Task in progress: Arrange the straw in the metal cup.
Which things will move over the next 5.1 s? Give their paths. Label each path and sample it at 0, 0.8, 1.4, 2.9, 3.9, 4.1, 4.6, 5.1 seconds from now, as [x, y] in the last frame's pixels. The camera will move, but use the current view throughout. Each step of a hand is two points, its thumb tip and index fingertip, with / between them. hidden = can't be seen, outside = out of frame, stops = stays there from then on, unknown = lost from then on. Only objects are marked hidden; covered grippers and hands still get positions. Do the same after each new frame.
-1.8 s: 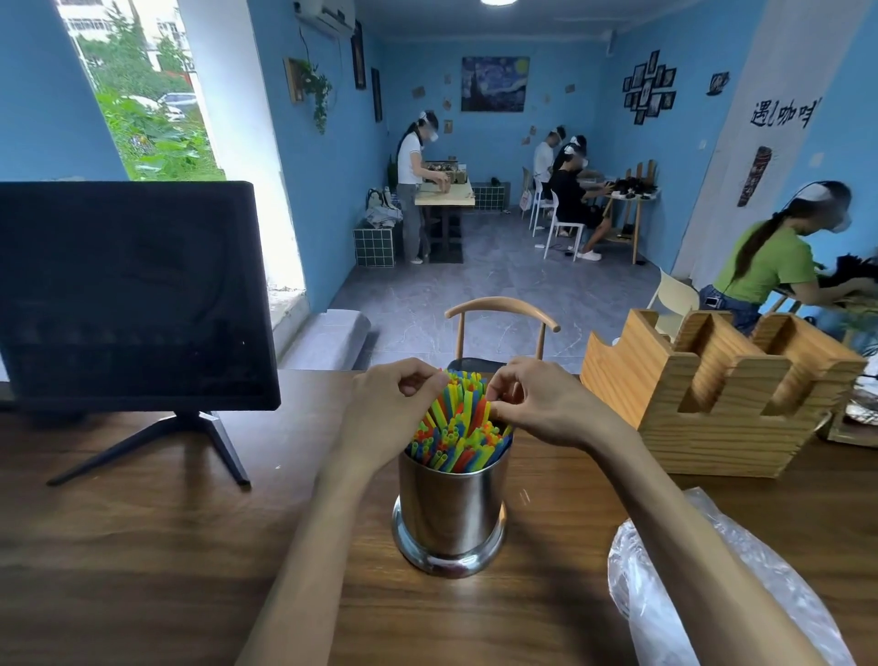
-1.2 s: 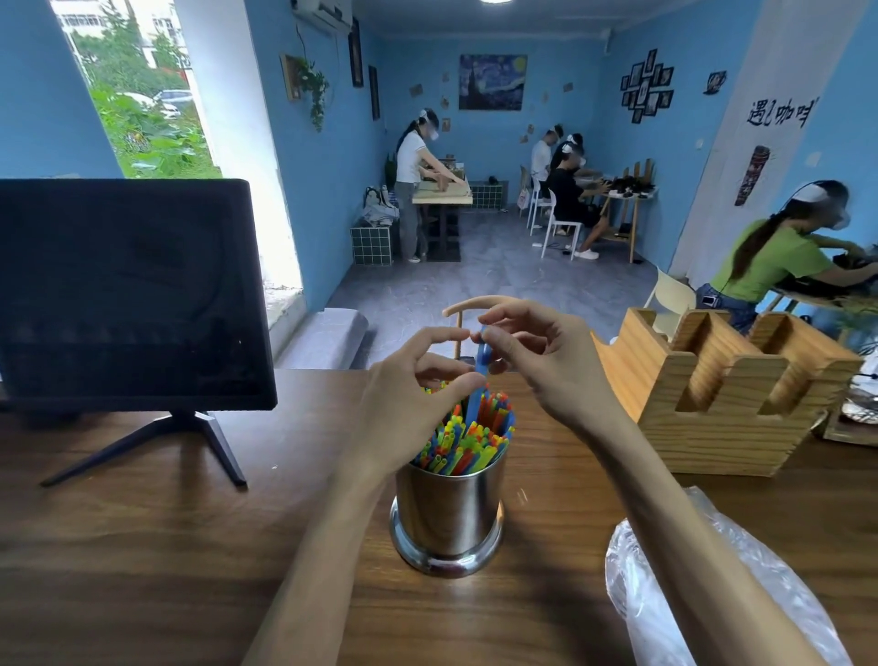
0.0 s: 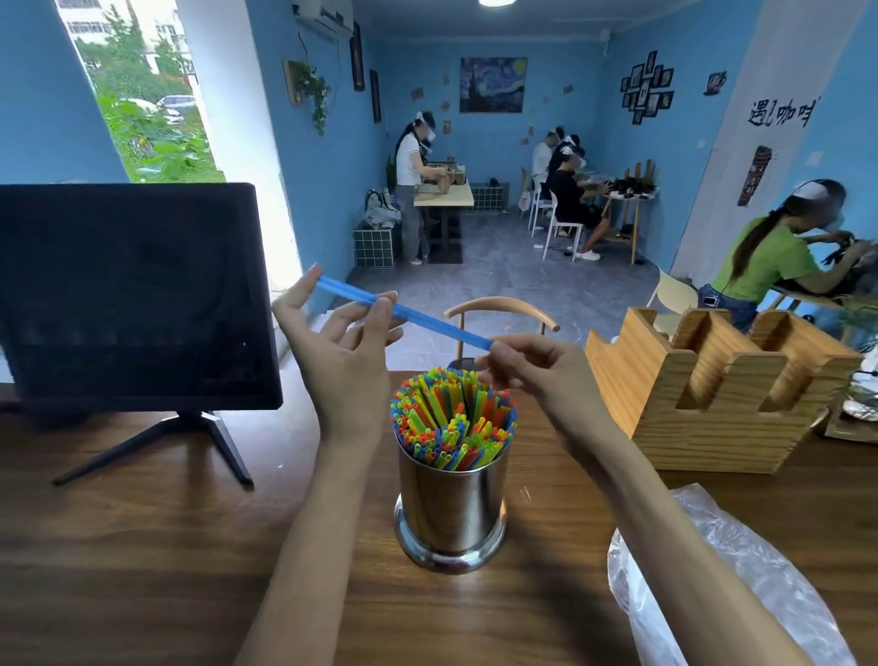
blue straw: [405, 314] [423, 289] [442, 397] hidden hidden hidden hidden hidden
blue straw: [407, 312] [532, 319] [450, 394] hidden hidden hidden hidden hidden
orange straw: hidden hidden hidden [410, 396] [461, 342] [472, 329] [485, 342] hidden
left hand: [385, 300]/[328, 278] [324, 319]/[323, 320] [450, 356]/[456, 345] [397, 360]/[403, 367] [484, 405]/[502, 391] [488, 408]/[504, 393] [400, 383]/[408, 382] [405, 396]/[401, 392]
right hand: [497, 350]/[487, 347] [589, 274]/[578, 266] [448, 387]/[443, 366] [467, 384]/[464, 364] [458, 337]/[462, 350] [466, 339]/[460, 333] [471, 374]/[499, 282] [454, 382]/[458, 385]

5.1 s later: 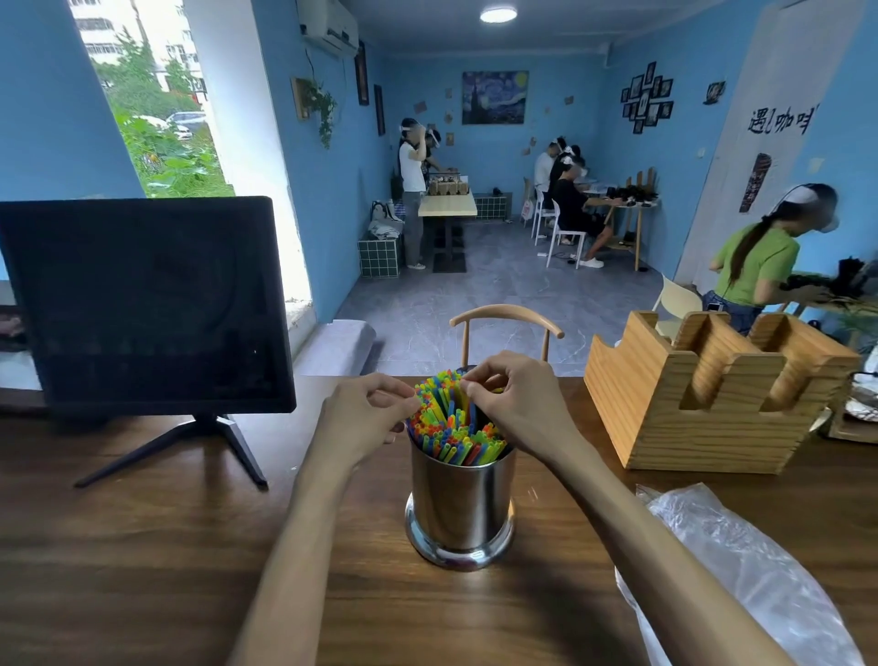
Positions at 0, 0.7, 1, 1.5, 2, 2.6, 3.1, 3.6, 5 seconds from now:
blue straw: hidden hidden hidden [436, 335] [452, 342] [515, 359] hidden hidden hidden
left hand: [416, 396]/[412, 392] [424, 406]/[428, 396] [419, 381]/[425, 380] [388, 280]/[390, 277] [380, 315]/[360, 306] [413, 397]/[421, 394] [432, 410]/[429, 412] [420, 390]/[423, 396] [410, 368]/[408, 361]
right hand: [463, 382]/[467, 385] [458, 384]/[456, 386] [457, 385]/[455, 385] [452, 374]/[440, 360] [485, 366]/[501, 358] [517, 330]/[522, 288] [473, 388]/[476, 385] [469, 399]/[468, 397] [553, 298]/[541, 311]

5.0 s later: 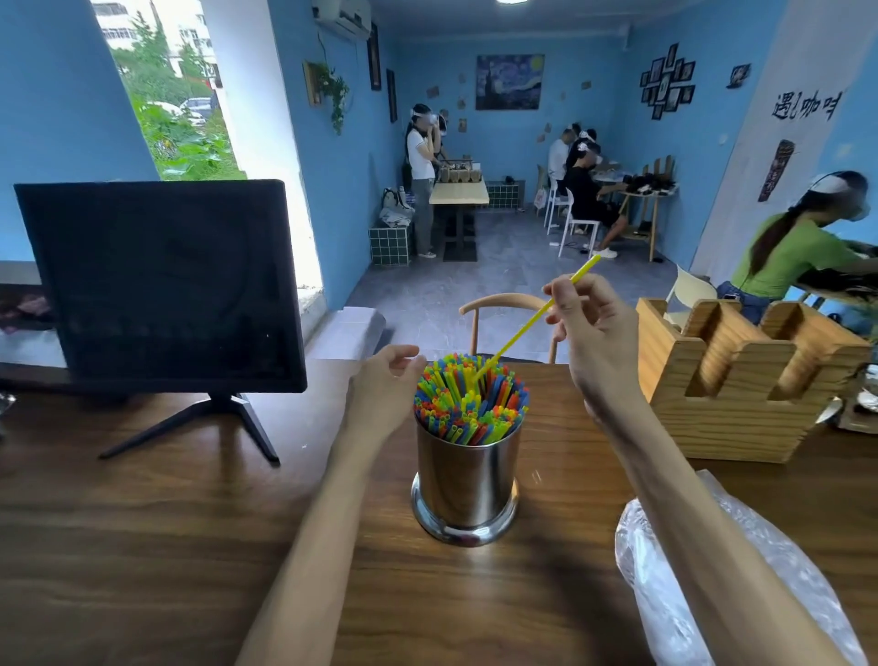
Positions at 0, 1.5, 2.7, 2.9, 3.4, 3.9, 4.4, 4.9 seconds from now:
orange straw: hidden [439, 306] [513, 349] hidden hidden hidden hidden hidden
yellow straw: hidden hidden hidden hidden hidden hidden [500, 333] [532, 319]
left hand: [417, 350]/[416, 344] [394, 245]/[399, 234] [470, 340]/[476, 331] [487, 353]/[494, 350] [498, 362]/[504, 363] [494, 366]/[499, 364] [489, 269]/[493, 269] [475, 321]/[487, 326]
right hand: [559, 282]/[547, 294] [469, 354]/[461, 330] [507, 333]/[509, 301] [497, 355]/[491, 365] [539, 341]/[507, 354] [541, 340]/[510, 356] [539, 330]/[510, 357] [570, 303]/[602, 281]

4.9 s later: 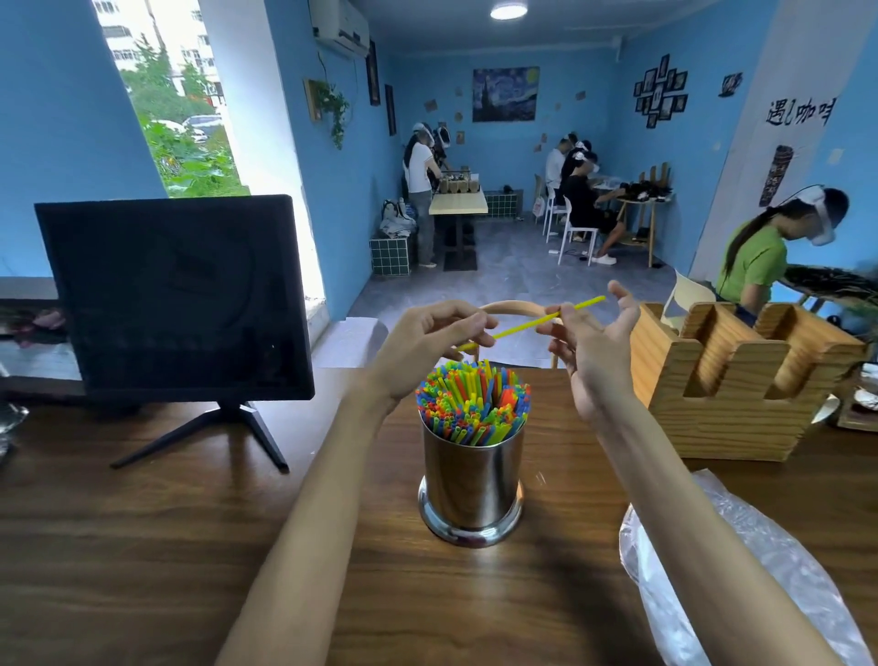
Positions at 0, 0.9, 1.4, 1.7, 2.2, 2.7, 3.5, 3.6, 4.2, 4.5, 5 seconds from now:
yellow straw: [532, 323] [518, 357] hidden hidden hidden hidden hidden hidden hidden hidden hidden
pair of yellow straws: hidden hidden [494, 379] [487, 375] [473, 294] [515, 319] [466, 387] hidden hidden hidden hidden
green straw: hidden hidden hidden hidden hidden hidden hidden hidden hidden [512, 360] [512, 295]
left hand: [477, 325]/[489, 330] [486, 360]/[502, 353] [491, 364]/[493, 362] [482, 350]/[489, 350] [430, 246]/[441, 241] [452, 369]/[454, 353] [475, 354]/[483, 347] [478, 365]/[487, 360] [467, 372]/[488, 358] [478, 370]/[488, 354] [464, 326]/[477, 336]
right hand: [568, 307]/[599, 285] [507, 366]/[519, 324] [501, 372]/[502, 366] [497, 379]/[498, 380] [493, 360]/[489, 364] [523, 300]/[511, 312] [474, 364]/[477, 361] [505, 337]/[502, 340] [499, 364]/[502, 365] [511, 313]/[501, 317] [560, 258]/[537, 256]

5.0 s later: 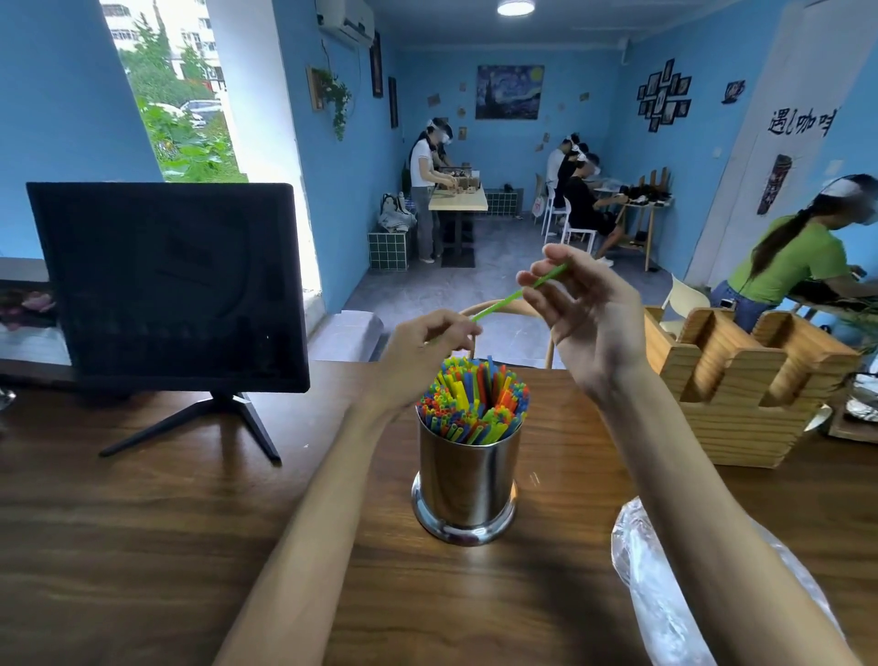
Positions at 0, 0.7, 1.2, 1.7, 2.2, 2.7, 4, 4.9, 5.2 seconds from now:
green straw: [516, 294] [433, 323] hidden hidden hidden hidden hidden hidden hidden
small bunch of yellow and green straws: hidden hidden hidden [511, 377] [505, 351] [519, 284] [434, 327] hidden hidden
yellow straw: hidden hidden hidden hidden [504, 366] [504, 366] [504, 366] [486, 375] [483, 382]
left hand: [465, 323]/[478, 334] [431, 301]/[400, 258] [479, 376]/[484, 371] [478, 372]/[483, 364] [502, 348]/[513, 348] [469, 328]/[482, 321] [408, 266]/[401, 249] [480, 381]/[478, 378] [479, 382]/[476, 377]
right hand: [566, 259]/[543, 256] [506, 355]/[508, 352] [507, 369]/[515, 377] [509, 352]/[512, 359] [503, 305]/[500, 308] [571, 241]/[563, 236] [466, 403]/[462, 386] [504, 367]/[497, 363] [495, 367]/[493, 367]

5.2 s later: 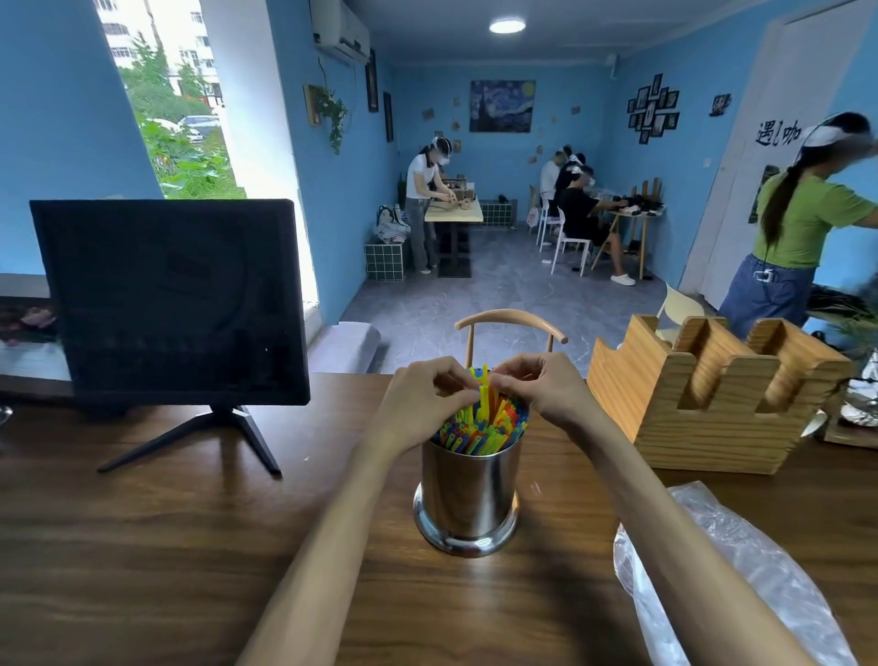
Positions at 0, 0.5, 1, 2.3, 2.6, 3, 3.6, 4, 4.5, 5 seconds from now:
yellow straw: hidden hidden hidden hidden [473, 343] [492, 337] [518, 367] hidden hidden hidden
orange straw: hidden hidden hidden hidden hidden [527, 398] [527, 398] [527, 398] [519, 400] [489, 372]
left hand: [479, 393]/[476, 388] [487, 392]/[480, 370] [492, 393]/[484, 385] [499, 374]/[499, 363] [438, 298]/[434, 288] [417, 318]/[410, 320] [469, 385]/[460, 391] [465, 382]/[461, 392] [469, 379]/[464, 386] [501, 381]/[495, 366]
right hand: [494, 377]/[492, 377] [493, 379]/[489, 371] [495, 371]/[492, 379] [503, 382]/[506, 376] [508, 364]/[494, 366] [526, 344]/[527, 345] [521, 334]/[532, 303] [528, 348]/[528, 369] [510, 377]/[534, 392] [469, 335]/[472, 339]

